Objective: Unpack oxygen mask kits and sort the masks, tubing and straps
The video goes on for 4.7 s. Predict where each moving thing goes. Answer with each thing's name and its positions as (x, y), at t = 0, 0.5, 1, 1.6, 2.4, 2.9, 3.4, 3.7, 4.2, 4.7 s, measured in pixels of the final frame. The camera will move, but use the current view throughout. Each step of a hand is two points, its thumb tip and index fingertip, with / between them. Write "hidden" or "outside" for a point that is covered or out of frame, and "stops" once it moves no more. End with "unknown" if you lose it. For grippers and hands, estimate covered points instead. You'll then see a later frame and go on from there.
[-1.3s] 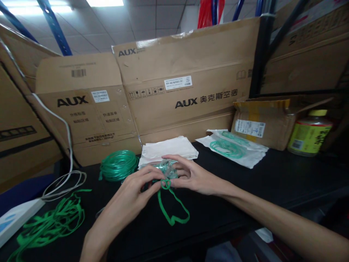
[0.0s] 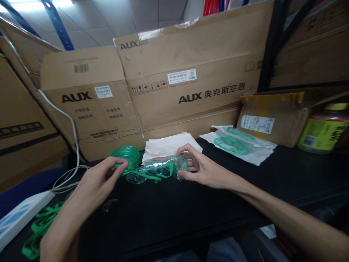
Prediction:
clear green oxygen mask: (182, 167) (176, 174) (175, 183) (177, 186) (176, 182) (173, 183) (170, 179) (170, 173) (175, 175) (175, 169)
green elastic strap: (153, 175) (169, 192) (171, 196) (174, 201) (74, 190) (70, 203) hidden hidden hidden hidden
left hand: (131, 167)/(129, 166) (167, 176)/(167, 182) (167, 182)/(169, 186) (171, 186)/(168, 196) (69, 178)/(70, 185) (58, 188)/(57, 183) (170, 176)/(171, 173) (165, 169)/(166, 169) (171, 172)/(170, 166) (169, 170)/(168, 163)
right hand: (179, 176)/(178, 160) (174, 192)/(174, 175) (178, 177)/(176, 175) (177, 179)/(176, 183) (180, 178)/(180, 182) (176, 176)/(176, 181) (173, 175)/(170, 178) (170, 174)/(165, 169) (177, 182)/(165, 170) (172, 182)/(165, 159)

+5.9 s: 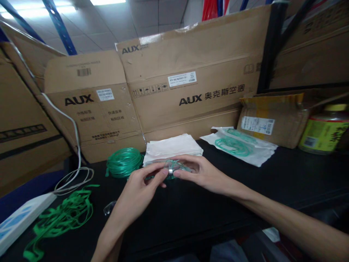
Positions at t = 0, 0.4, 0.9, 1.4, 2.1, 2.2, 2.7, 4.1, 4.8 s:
clear green oxygen mask: (173, 171) (174, 175) (176, 173) (178, 175) (181, 178) (181, 178) (181, 179) (180, 170) (183, 138)
small metal nose clip: (171, 171) (172, 173) (175, 167) (176, 164) (178, 166) (178, 168) (174, 175) (170, 173) (158, 165)
left hand: (170, 169)/(173, 165) (171, 173)/(172, 167) (170, 168)/(167, 166) (173, 171)/(174, 172) (175, 172)/(176, 176) (175, 172)/(176, 175) (175, 184)/(179, 168) (169, 180)/(170, 168) (158, 168)/(156, 157)
right hand: (174, 175)/(166, 162) (174, 178)/(165, 166) (175, 172)/(165, 165) (176, 167)/(167, 170) (177, 168)/(170, 174) (177, 168)/(170, 175) (175, 170)/(176, 184) (176, 173)/(171, 171) (176, 136)/(178, 135)

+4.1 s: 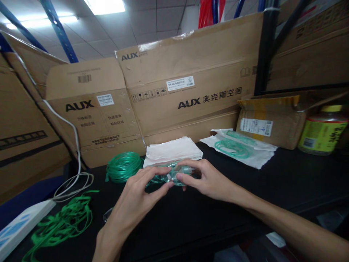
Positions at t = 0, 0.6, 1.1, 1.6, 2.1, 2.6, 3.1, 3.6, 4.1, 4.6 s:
clear green oxygen mask: (179, 174) (182, 142) (210, 190) (212, 192) (213, 195) (204, 161) (193, 159) (190, 167) (185, 168) (187, 165)
small metal nose clip: (170, 178) (158, 170) (132, 194) (110, 216) (108, 211) hidden hidden hidden hidden hidden
left hand: (169, 185)/(170, 173) (158, 172)/(155, 161) (127, 175)/(122, 175) (117, 219)/(122, 203) (122, 207)/(122, 202) (155, 178)/(156, 173) (176, 169)/(180, 163) (175, 169)/(179, 165) (175, 169)/(177, 165) (173, 165)/(177, 159)
right hand: (176, 177)/(171, 176) (175, 140)/(177, 139) (207, 186)/(202, 185) unknown

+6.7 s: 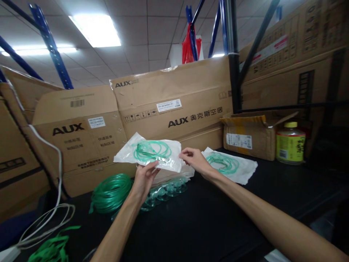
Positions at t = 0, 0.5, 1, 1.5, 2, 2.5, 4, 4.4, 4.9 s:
white and clear kit pouch: (149, 153) (151, 155) (153, 155) (157, 156) (164, 157) (158, 157) (167, 168) stops
coil of green tubing: (153, 151) (155, 154) (157, 153) (163, 154) (171, 156) (178, 157) (205, 131) (202, 132) (201, 132)
oxygen mask with green strap: (141, 151) (144, 152) (145, 151) (153, 150) (162, 154) (167, 157) (190, 128) (187, 130) (186, 130)
left hand: (159, 162)/(154, 159) (162, 164)/(158, 157) (166, 167)/(163, 154) (169, 169)/(165, 154) (147, 159)/(151, 156) (140, 160)/(145, 157) (169, 173)/(168, 163) (169, 172)/(168, 169) (174, 168)/(171, 166)
right hand: (179, 155)/(179, 157) (179, 154)/(181, 159) (177, 155)/(178, 158) (175, 155)/(175, 154) (181, 149)/(182, 154) (186, 146)/(184, 149) (216, 124)/(214, 131) (214, 125)/(211, 130) (214, 127)/(210, 131)

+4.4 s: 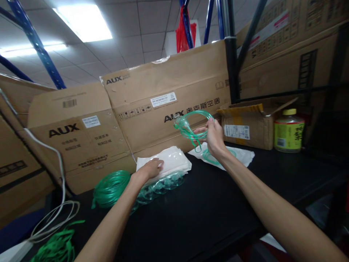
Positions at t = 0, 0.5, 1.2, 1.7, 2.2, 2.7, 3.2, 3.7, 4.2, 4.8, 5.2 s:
white and clear kit pouch: (165, 161) (166, 163) (160, 166) stops
coil of green tubing: (196, 125) (196, 126) (168, 195) (163, 226) (162, 230) (162, 228) (162, 230) (167, 236) (171, 229) (192, 213) (192, 213)
oxygen mask with green strap: (182, 124) (180, 125) (146, 204) (145, 238) (146, 238) (149, 233) (151, 230) (113, 231) (123, 231) (134, 231) (128, 236)
left hand: (167, 166)/(166, 164) (171, 162)/(169, 160) (129, 176)/(133, 176) (157, 238)/(159, 228) (157, 232)/(161, 230) (155, 234)/(159, 220) (153, 234)/(159, 219) (128, 227)/(130, 214) unknown
right hand: (208, 117)/(206, 123) (208, 119)/(205, 124) (176, 170)/(179, 178) (169, 201)/(168, 198) (165, 232)/(169, 234) (167, 225)/(174, 232) (169, 223)/(175, 230) (182, 209)/(183, 214) (191, 237)/(181, 233) (213, 216)/(203, 215) (214, 213)/(203, 212)

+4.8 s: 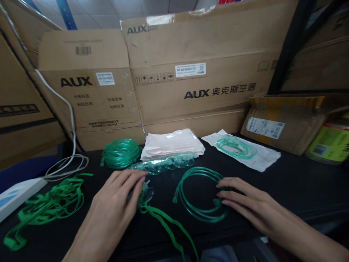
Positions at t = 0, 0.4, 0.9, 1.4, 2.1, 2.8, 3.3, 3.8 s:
coil of green tubing: (203, 194) (204, 194) (209, 193) (207, 192) (201, 191) (212, 208) (208, 201) (190, 167)
left hand: (144, 185)/(148, 177) (165, 190)/(186, 185) (194, 205)/(196, 201) (200, 206)/(203, 204) (202, 223)/(206, 195) (206, 247)/(210, 228) (223, 242)/(217, 228) (187, 163)/(176, 182)
right hand: (228, 202)/(215, 198) (229, 200)/(217, 196) (218, 206)/(211, 208) (219, 207)/(210, 207) (220, 213)/(210, 201) unknown

